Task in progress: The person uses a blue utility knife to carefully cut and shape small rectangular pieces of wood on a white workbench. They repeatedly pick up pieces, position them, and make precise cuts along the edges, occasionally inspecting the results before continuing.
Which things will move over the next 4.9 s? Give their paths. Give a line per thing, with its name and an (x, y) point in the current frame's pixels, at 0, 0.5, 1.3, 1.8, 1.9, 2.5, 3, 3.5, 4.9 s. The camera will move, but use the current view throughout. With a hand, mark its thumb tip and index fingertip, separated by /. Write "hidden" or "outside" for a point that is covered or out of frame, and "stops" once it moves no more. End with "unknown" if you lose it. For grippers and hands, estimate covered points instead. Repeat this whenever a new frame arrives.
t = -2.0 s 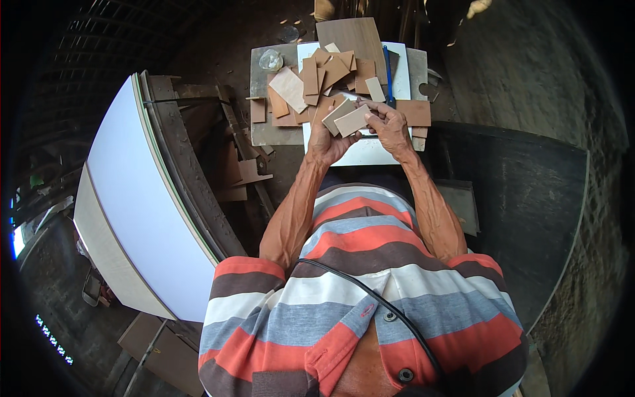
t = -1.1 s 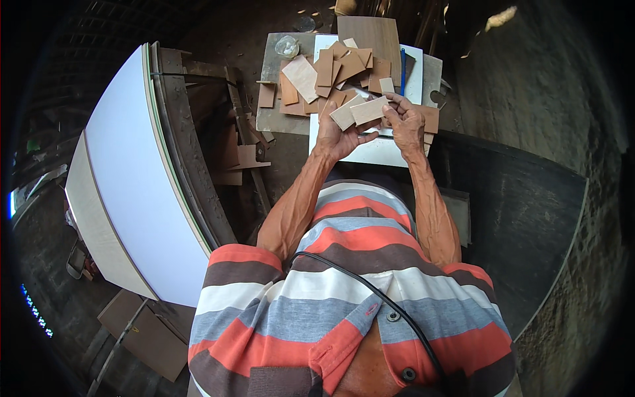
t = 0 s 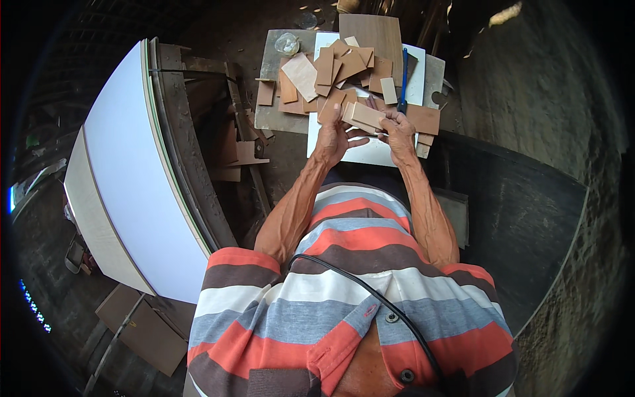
small pale rectangular wood piece: (356, 121) (350, 115) (352, 122) (362, 119) (370, 122) (430, 117) stops
small pale rectangular wood piece: (369, 116) (376, 111) (364, 96) stops
blue long-bladed utility knife: (403, 92) (403, 92) (403, 93) (422, 104) (431, 113) (448, 163) (451, 157) (456, 155) (448, 151)
left hand: (334, 103)/(360, 110) (335, 108)/(345, 108) (356, 127)/(354, 120) (368, 127)/(362, 119) (377, 132)/(368, 121) (425, 131)/(428, 115) (427, 131)/(431, 114) (428, 131)/(433, 113) (434, 116)/(429, 110)
right hand: (378, 119)/(380, 115) (386, 117)/(389, 115) (388, 114)/(406, 107) (412, 118)/(415, 120) (421, 128)/(420, 130) (434, 179)/(437, 171) (435, 177)/(446, 159) (436, 172)/(439, 167) (429, 173)/(442, 157)

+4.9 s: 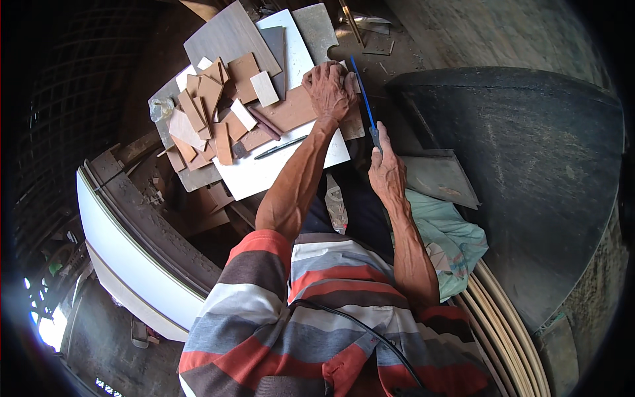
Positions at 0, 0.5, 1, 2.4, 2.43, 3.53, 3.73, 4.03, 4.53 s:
blue long-bladed utility knife: (371, 122) (372, 128) (374, 132) (367, 106) (367, 105) (363, 91) (373, 129) (363, 89) (364, 91)
left hand: (352, 76)/(342, 71) (352, 76)/(344, 71) (351, 77)/(344, 71) (342, 97)/(346, 78) (342, 97)/(346, 78) (351, 96)/(352, 79) stops
right hand: (377, 152)/(385, 123) (378, 165)/(383, 136) (380, 169)/(384, 140) (374, 139)/(378, 107) (375, 141)/(378, 108) (373, 130)/(374, 99) (380, 160)/(381, 128) (374, 128)/(373, 96) (375, 128)/(374, 97)

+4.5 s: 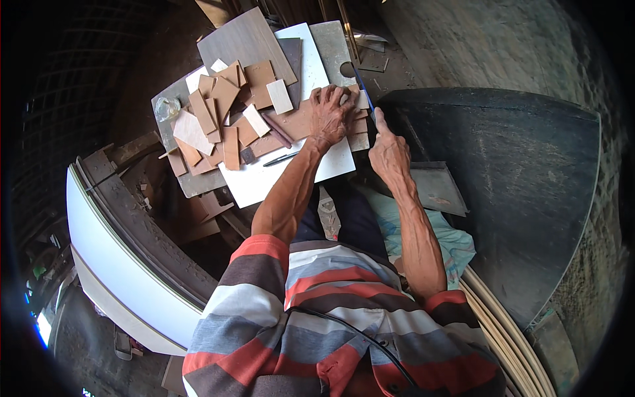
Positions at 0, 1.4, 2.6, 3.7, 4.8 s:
blue long-bladed utility knife: (371, 106) (375, 120) (371, 103) (383, 132) (373, 113)
right hand: (380, 141)/(380, 112) (385, 153)/(385, 122) (382, 133)/(380, 105) (391, 161)/(391, 130) (389, 145)/(384, 115)

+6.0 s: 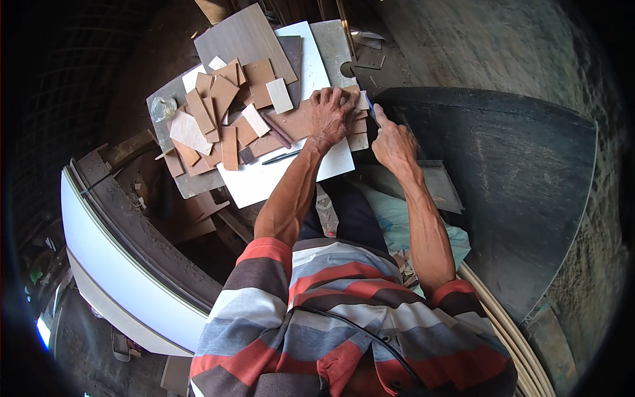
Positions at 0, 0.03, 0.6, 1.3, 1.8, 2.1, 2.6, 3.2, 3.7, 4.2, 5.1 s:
blue long-bladed utility knife: (370, 105) (373, 114) (389, 141) (371, 111) (383, 135) (372, 108) (375, 120) (389, 146) (376, 121) (372, 111) (372, 116)
right hand: (387, 145)/(382, 112) (388, 150)/(383, 116) (400, 174)/(396, 141) (388, 145)/(382, 115) (396, 166)/(393, 135) (384, 142)/(381, 112) (389, 153)/(386, 124) (396, 171)/(393, 142) (387, 151)/(385, 121) (384, 141)/(382, 112) (385, 149)/(383, 121)

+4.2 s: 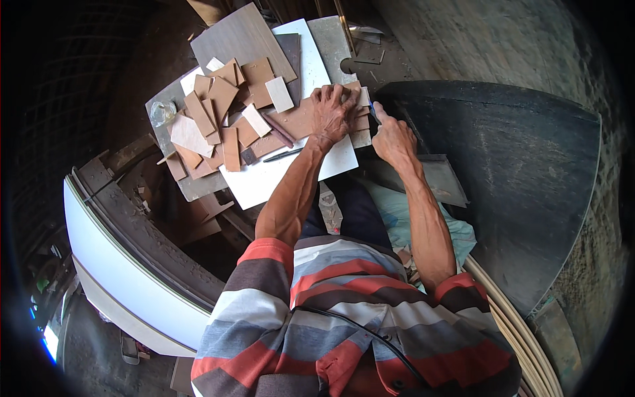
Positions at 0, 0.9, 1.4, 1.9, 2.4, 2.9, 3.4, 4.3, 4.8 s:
blue long-bladed utility knife: (371, 107) (372, 112) (379, 131) (386, 142) (385, 136) (403, 137) (385, 135) (385, 130) (382, 130)
left hand: (356, 111)/(359, 93) (356, 109)/(358, 92) (355, 110)/(356, 92) (355, 110)/(355, 93) (353, 109)/(355, 92) (353, 109)/(357, 87) (364, 112)/(332, 78) (353, 117)/(352, 87) (352, 98)/(349, 85)
right hand: (385, 136)/(382, 107) (386, 144)/(383, 116) (392, 160)/(388, 131) (398, 173)/(392, 143) (396, 159)/(389, 130) (408, 165)/(411, 138) (393, 161)/(395, 136) (393, 159)/(395, 130) (388, 159)/(392, 130)

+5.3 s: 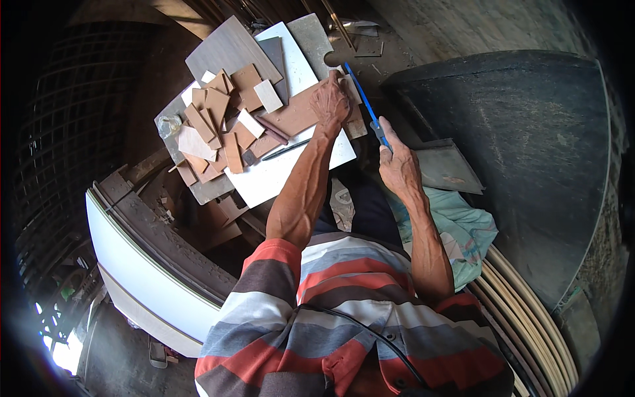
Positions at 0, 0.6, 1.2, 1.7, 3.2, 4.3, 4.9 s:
small pale rectangular wood piece: (351, 90) (349, 90) (350, 89) (350, 89) (254, 133) (236, 156) (234, 150)
small pale rectangular wood piece: (251, 122) (251, 122) (251, 122) (251, 122) (251, 122) (251, 126) (243, 141)
blue long-bladed utility knife: (374, 118) (372, 118) (371, 117) (374, 116) (310, 93) (300, 94) (300, 94)
left hand: (343, 84)/(337, 77) (343, 88)/(333, 79) (349, 105)/(340, 77) (348, 107)/(342, 78) (267, 150)/(229, 127) (249, 169)/(215, 151) (249, 160)/(210, 137)
right hand: (384, 147)/(385, 118) (383, 146)/(384, 115) (383, 147)/(383, 117) (385, 146)/(384, 115) (326, 117)/(334, 110) (263, 124)/(271, 113) (251, 128)/(259, 128)

